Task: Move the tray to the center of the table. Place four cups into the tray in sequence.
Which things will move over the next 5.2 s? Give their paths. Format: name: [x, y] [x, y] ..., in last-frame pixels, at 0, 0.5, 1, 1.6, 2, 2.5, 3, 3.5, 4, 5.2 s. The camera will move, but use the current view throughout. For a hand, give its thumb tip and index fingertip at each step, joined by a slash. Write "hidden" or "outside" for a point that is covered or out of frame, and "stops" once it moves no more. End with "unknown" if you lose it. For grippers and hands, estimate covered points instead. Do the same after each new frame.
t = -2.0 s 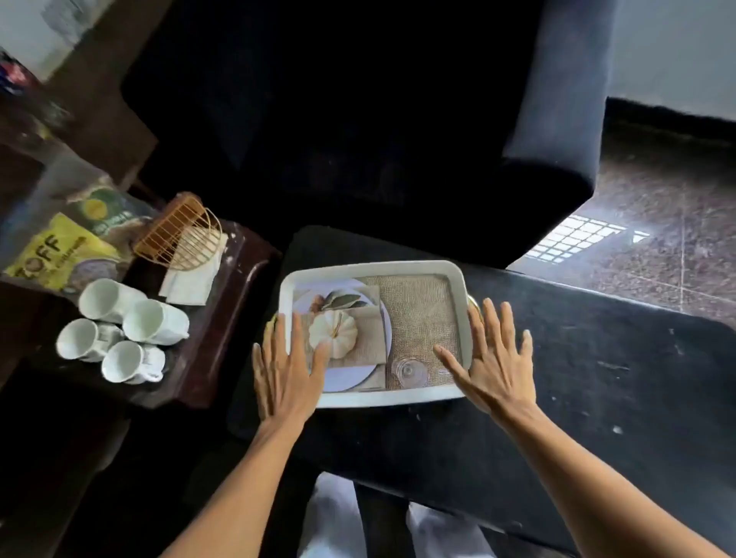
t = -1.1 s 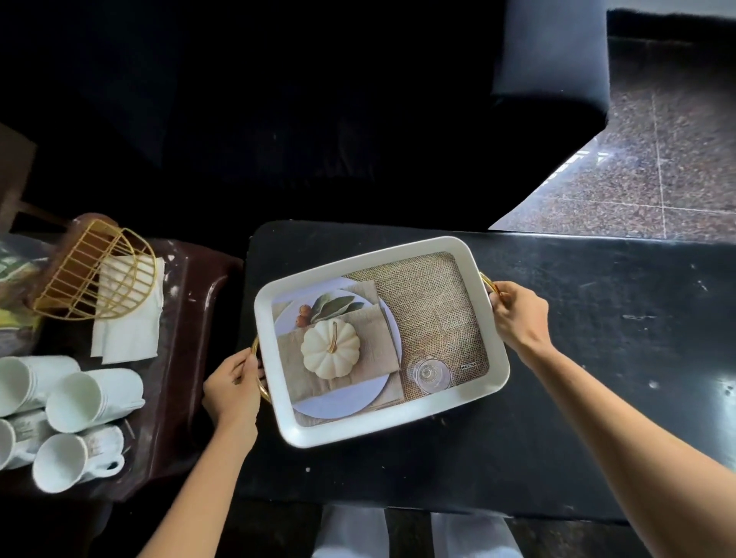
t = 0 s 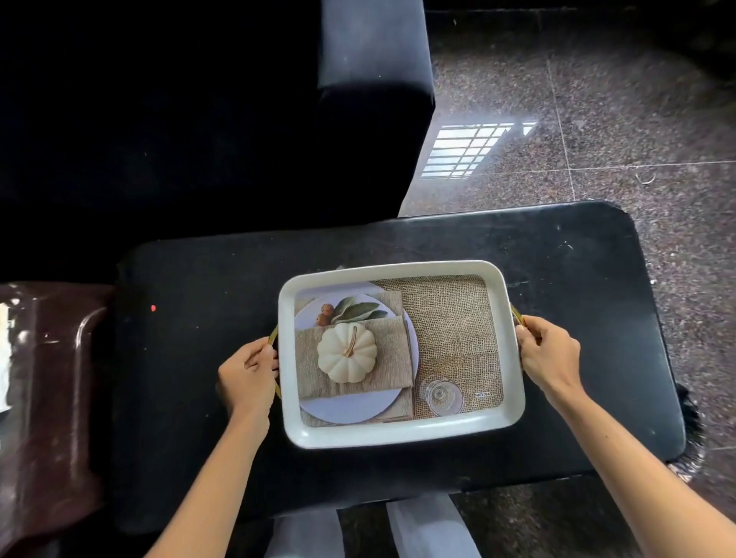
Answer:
white printed tray with gold handles: [401, 354] [409, 353] [416, 339] stops
small white cup: outside outside outside outside outside outside [176, 455] [321, 407] stops
left hand: [265, 350]/[265, 338] [265, 352]/[271, 341] [86, 468]/[86, 450] outside outside outside [137, 468]/[138, 451] [292, 415]/[300, 401] [299, 417]/[304, 403] outside
right hand: [519, 327]/[508, 329] [526, 324]/[528, 317] [299, 396]/[295, 373] outside outside outside [209, 465]/[199, 458] [343, 416]/[341, 406] [351, 420]/[348, 411] [26, 477]/[16, 454]

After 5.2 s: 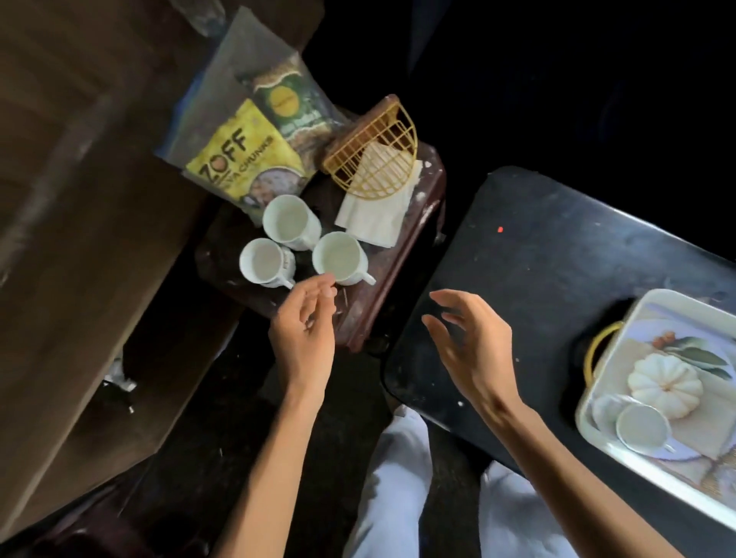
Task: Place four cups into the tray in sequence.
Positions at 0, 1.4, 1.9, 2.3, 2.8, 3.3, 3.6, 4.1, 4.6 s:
larger white cup: [339, 258] [443, 309] [711, 418] outside [711, 469] [695, 472] [696, 469] [703, 474] [703, 474]
left hand: [324, 290]/[332, 278] [408, 305]/[418, 285] [673, 400]/[691, 387] [728, 450]/[732, 436] [698, 446]/[725, 444] [683, 446]/[711, 446] [683, 447]/[715, 448] [625, 414]/[652, 406] [325, 328]/[339, 311]
right hand: [428, 319]/[432, 298] [469, 330]/[475, 332] [733, 455]/outside outside outside [733, 501]/outside [732, 499]/outside [716, 484]/[735, 446] [446, 348]/[452, 316]

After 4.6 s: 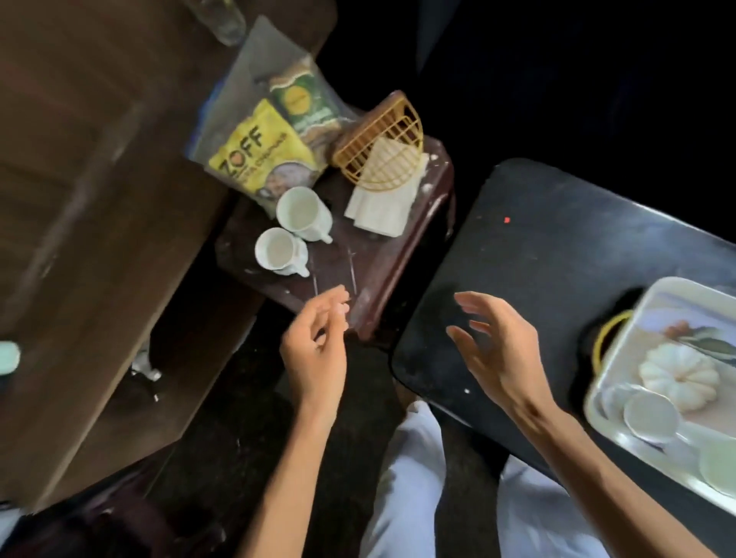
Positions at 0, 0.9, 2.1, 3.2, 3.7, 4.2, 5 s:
small white cup: [281, 251] [289, 256] [661, 350] [657, 366] [650, 363] stops
left hand: [334, 309]/[346, 291] [255, 246]/[267, 238] [645, 332]/[659, 329] [650, 346]/[683, 357] [618, 335]/[643, 334] [418, 294]/[439, 285] [257, 197]/[273, 192]
right hand: [450, 330]/[456, 299] [299, 278]/[300, 264] [713, 385]/[716, 377] [703, 394]/[705, 384] [725, 396]/[735, 364] [516, 317]/[521, 290] [315, 241]/[322, 228]

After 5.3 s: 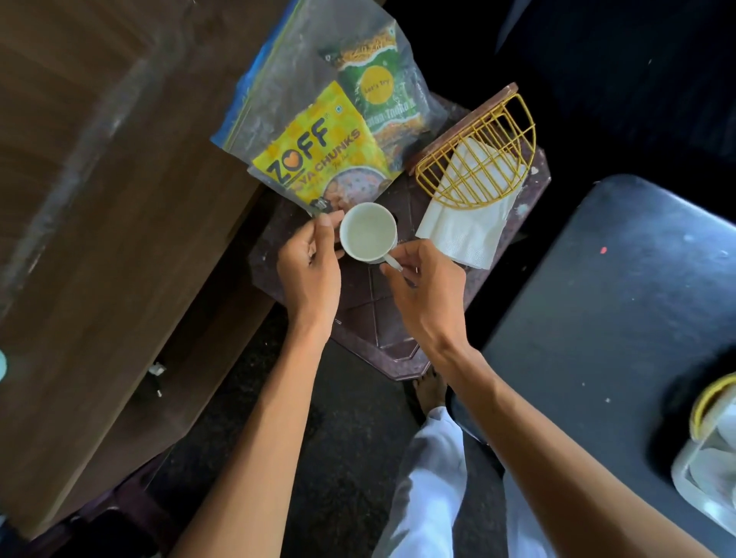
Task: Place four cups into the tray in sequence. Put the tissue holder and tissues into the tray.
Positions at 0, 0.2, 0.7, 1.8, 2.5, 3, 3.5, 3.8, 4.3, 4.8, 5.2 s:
larger white cup: [369, 232] [377, 241] [484, 308] outside outside outside outside stops
left hand: [317, 221]/[339, 213] [322, 228]/[348, 223] [451, 293]/[467, 281] outside outside outside outside [681, 377]/[730, 380] [484, 242]/[496, 222] [506, 213]/[505, 124] [517, 192]/[495, 104]
right hand: [386, 266]/[392, 258] [398, 264]/[403, 261] [519, 336]/[529, 335] outside outside outside outside outside [600, 294]/[611, 267] [520, 237]/[536, 210] [534, 236]/[548, 211]

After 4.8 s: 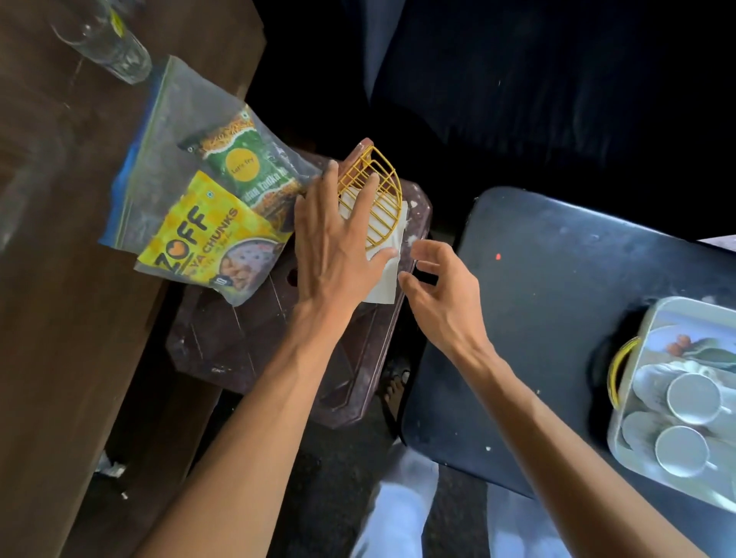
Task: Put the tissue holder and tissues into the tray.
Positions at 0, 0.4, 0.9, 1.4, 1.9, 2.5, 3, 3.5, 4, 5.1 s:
gold wire tissue holder with wooden base: [362, 193] [357, 194] [486, 309] outside outside outside outside outside stops
white folded tissues: [382, 255] [382, 255] [382, 255] [382, 255] [382, 255] [382, 255] [382, 255] [382, 255] [382, 255] [368, 245]
left hand: [392, 251]/[366, 176] [389, 235]/[347, 165] [525, 348]/[467, 288] outside outside outside outside outside [639, 345]/[650, 338] [336, 250]/[327, 238]
right hand: [406, 272]/[416, 244] [415, 271]/[422, 244] [534, 338]/[536, 316] outside outside outside outside outside outside [382, 283]/[400, 247]

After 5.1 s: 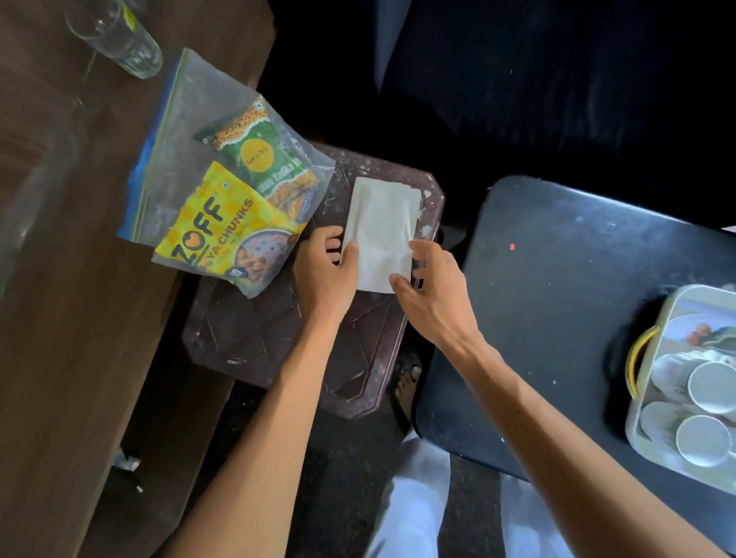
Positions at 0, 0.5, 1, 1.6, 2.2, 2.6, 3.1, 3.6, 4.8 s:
white folded tissues: [382, 235] [386, 235] [513, 295] outside outside outside outside outside hidden
left hand: [350, 240]/[341, 228] [371, 251]/[370, 245] [489, 252]/[478, 221] outside outside outside outside outside [523, 347]/[537, 311]
right hand: [397, 272]/[415, 237] [408, 267]/[427, 241] [542, 336]/[546, 328] outside outside outside outside outside [689, 350]/[719, 306]

